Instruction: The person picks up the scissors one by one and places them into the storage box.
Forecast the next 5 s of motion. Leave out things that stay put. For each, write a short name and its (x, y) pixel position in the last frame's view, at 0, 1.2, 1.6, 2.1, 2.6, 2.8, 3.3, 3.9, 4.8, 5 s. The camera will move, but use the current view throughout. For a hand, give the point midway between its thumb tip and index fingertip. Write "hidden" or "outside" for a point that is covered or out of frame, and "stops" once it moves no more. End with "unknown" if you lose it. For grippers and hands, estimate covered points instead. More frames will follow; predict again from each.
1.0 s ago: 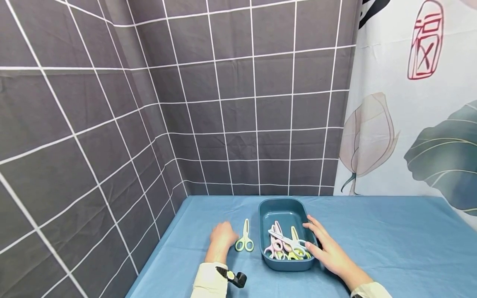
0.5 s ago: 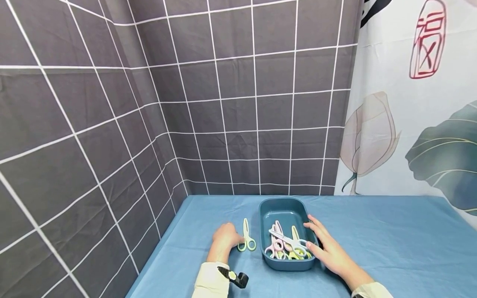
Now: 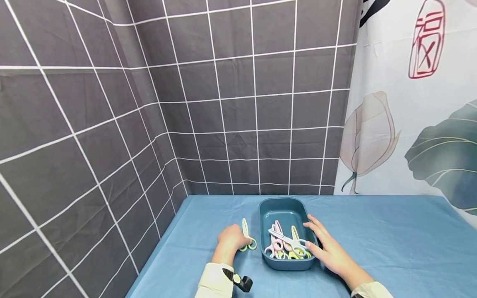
pale yellow-green scissors: (247, 236) (248, 235) (249, 234) (252, 228) (250, 226) (250, 225) (252, 223) (257, 223) (262, 226) (261, 225)
left hand: (249, 241) (250, 241) (251, 241) (254, 237) (253, 234) (253, 234) (254, 232) (259, 234) (263, 236) (263, 235)

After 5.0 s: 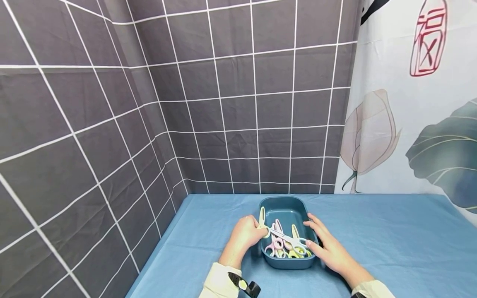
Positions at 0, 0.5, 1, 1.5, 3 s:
pale yellow-green scissors: (262, 224) (265, 224) (277, 225) (282, 238) (287, 238)
left hand: (264, 234) (266, 235) (280, 235) (285, 241) (289, 246)

